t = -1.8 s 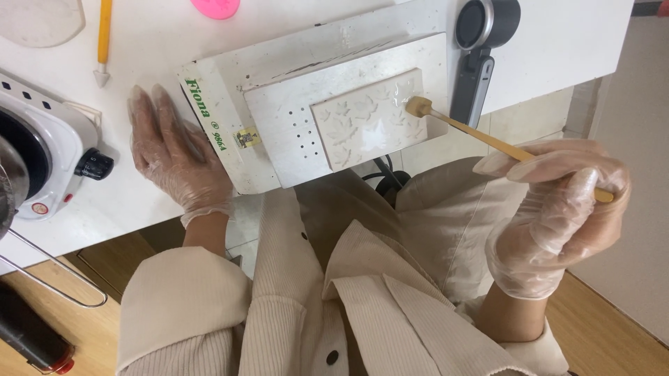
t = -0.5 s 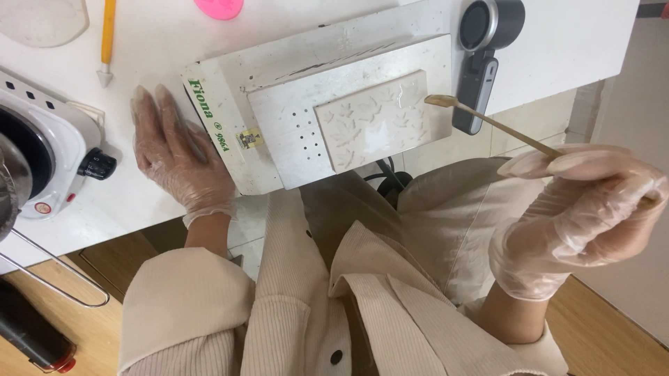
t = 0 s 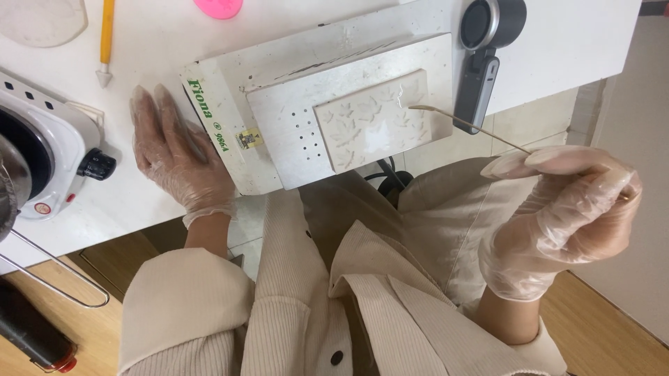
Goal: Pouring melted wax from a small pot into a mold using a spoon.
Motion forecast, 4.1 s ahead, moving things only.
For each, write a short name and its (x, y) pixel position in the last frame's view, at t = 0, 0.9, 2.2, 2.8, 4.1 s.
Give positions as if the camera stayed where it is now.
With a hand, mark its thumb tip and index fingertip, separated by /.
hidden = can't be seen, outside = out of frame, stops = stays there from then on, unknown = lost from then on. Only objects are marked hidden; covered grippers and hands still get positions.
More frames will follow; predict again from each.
long gold spoon: (514, 146) (511, 153) (560, 107) (531, 166) (374, 136)
small steel pot with wire handle: (10, 188) (10, 188) (10, 188) outside (278, 134)
left hand: (189, 133)/(159, 92) (189, 135)/(159, 93) outside (9, 219)/(65, 234) (297, 259)/(289, 267)
right hand: (608, 187)/(561, 172) (595, 205)/(562, 171) (667, 151)/(602, 126) (643, 199)/(574, 178) (482, 105)/(414, 116)

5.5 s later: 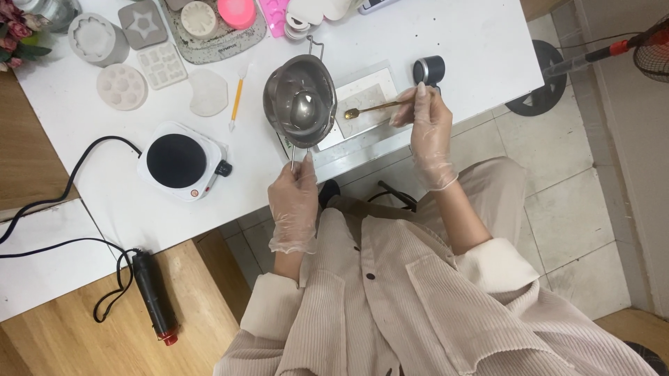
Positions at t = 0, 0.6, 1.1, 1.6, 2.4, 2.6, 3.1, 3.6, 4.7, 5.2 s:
long gold spoon: (385, 106) (377, 110) (386, 101) (372, 96) (365, 102) (369, 100) (390, 104) (372, 110) (393, 100) (373, 110)
small steel pot with wire handle: (300, 101) (299, 100) (296, 100) (307, 99) (316, 97) (309, 98) (197, 137) (160, 162) (165, 151) (187, 161)
left hand: (308, 160)/(311, 177) (307, 157)/(309, 176) (306, 157)/(309, 176) (314, 157)/(314, 175) (322, 155)/(320, 177) (316, 157)/(314, 177) (228, 177)/(242, 200) (193, 188)/(209, 200) (193, 185)/(197, 193) (272, 173)/(251, 165)
right hand: (422, 85)/(402, 100) (398, 103)/(387, 110) (417, 90)/(397, 101) (410, 79)/(390, 92) (403, 82)/(383, 97) (412, 78)/(390, 94) (425, 89)/(403, 101) (390, 109)/(385, 114) (426, 90)/(404, 102) (393, 107)/(385, 112)

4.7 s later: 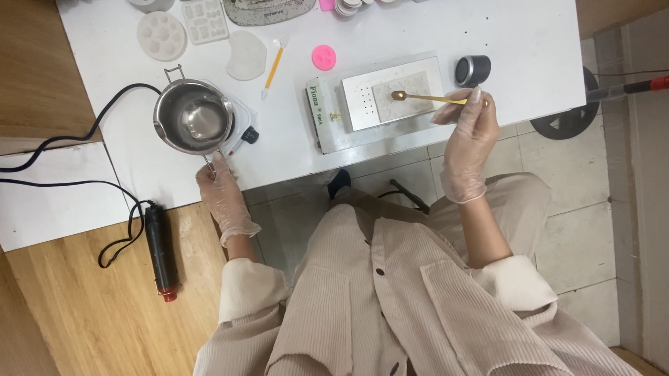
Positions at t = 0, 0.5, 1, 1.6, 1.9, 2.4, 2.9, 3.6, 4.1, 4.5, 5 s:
long gold spoon: (439, 98) (417, 106) (414, 109) (412, 111) (404, 105) (401, 105) (400, 108) (409, 113) (403, 112) (407, 114) (406, 119)
small steel pot with wire handle: (193, 117) (219, 131) stops
left hand: (217, 155)/(218, 165) (296, 156)/(276, 144) (305, 140)/(291, 117) (304, 145)/(291, 121) stops
right hand: (477, 94)/(449, 102) (441, 106)/(429, 110) (434, 113)/(429, 123) (441, 134)/(439, 112) (431, 131)/(436, 99) (423, 130)/(429, 98) (422, 133)/(427, 100) (430, 131)/(429, 112) (422, 134)/(429, 104) (423, 131)/(427, 115) (420, 140)/(425, 129)

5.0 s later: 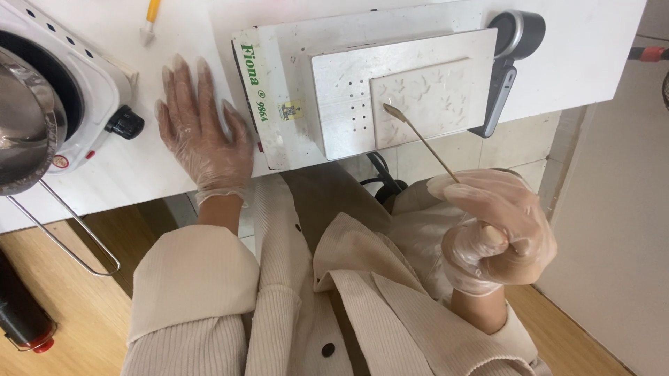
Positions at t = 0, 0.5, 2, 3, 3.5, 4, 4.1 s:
long gold spoon: (442, 165) (438, 167) (456, 175) (442, 171) (477, 135) (457, 137) (465, 130)
right hand: (478, 241)/(472, 189) (472, 239)/(463, 190) (481, 248)/(542, 219) (447, 221)/(520, 190) (541, 164)/(525, 140) (522, 140)/(501, 139) (535, 149)/(515, 134)

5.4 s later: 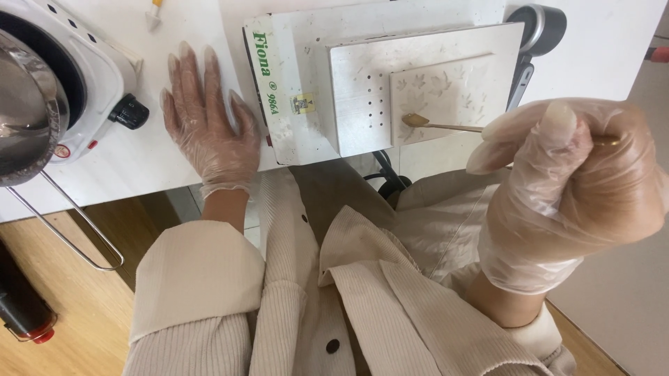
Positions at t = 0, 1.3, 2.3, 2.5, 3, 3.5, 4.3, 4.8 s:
long gold spoon: (483, 129) (502, 126) (504, 94) (483, 90) (520, 85) (510, 95) outside (622, 225)
small steel pot with wire handle: (21, 113) (21, 113) (21, 113) (21, 113) (21, 113) (21, 113) (205, 98) (371, 113)
left hand: (234, 103)/(209, 52) (234, 105)/(210, 55) (209, 90)/(172, 38) (213, 84)/(178, 34) (149, 181)/(90, 147) outside/(8, 117) (245, 236)/(256, 253) (350, 258)/(330, 268)
right hand: (552, 148)/(531, 133) (606, 123)/(525, 145) (610, 115)/(540, 110) (582, 110)/(516, 101) (632, 93)/(544, 85) (625, 106)/(542, 97) outside outside/(651, 222)

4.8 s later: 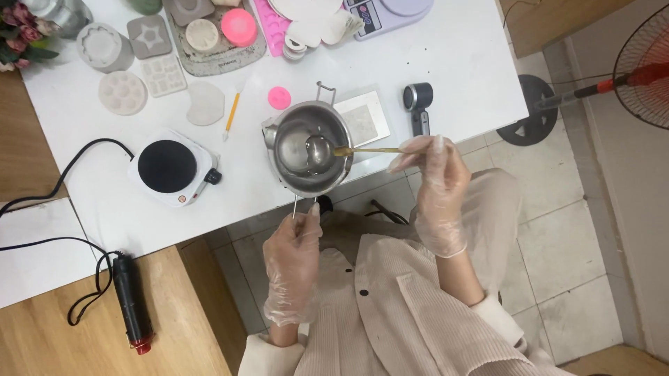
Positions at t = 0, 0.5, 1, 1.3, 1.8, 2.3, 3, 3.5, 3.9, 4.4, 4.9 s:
long gold spoon: (387, 150) (375, 147) (397, 131) (407, 121) (397, 121) (392, 121) (405, 117) (366, 128) (396, 119) (396, 123) (385, 128)
small steel pot with wire handle: (310, 147) (336, 146) (329, 132) (289, 125) (281, 133) (286, 135) (300, 132) (313, 131) (291, 132) (165, 163) (154, 175)
left hand: (315, 212)/(313, 230) (334, 208)/(323, 225) (330, 196)/(322, 213) (304, 190)/(300, 210) (300, 195)/(297, 216) (302, 196)/(297, 217) (309, 192)/(304, 211) (318, 192)/(310, 211) (302, 192)/(300, 209) (198, 205)/(211, 228) (183, 210)/(197, 228)
right hand: (439, 142)/(410, 151) (413, 132)/(393, 146) (442, 113)/(417, 130) (452, 106)/(428, 124) (439, 106)/(417, 124) (428, 116)/(414, 127) (449, 110)/(426, 122) (396, 115)/(383, 126) (439, 104)/(416, 121) (437, 112)/(417, 125) (413, 125)/(403, 132)

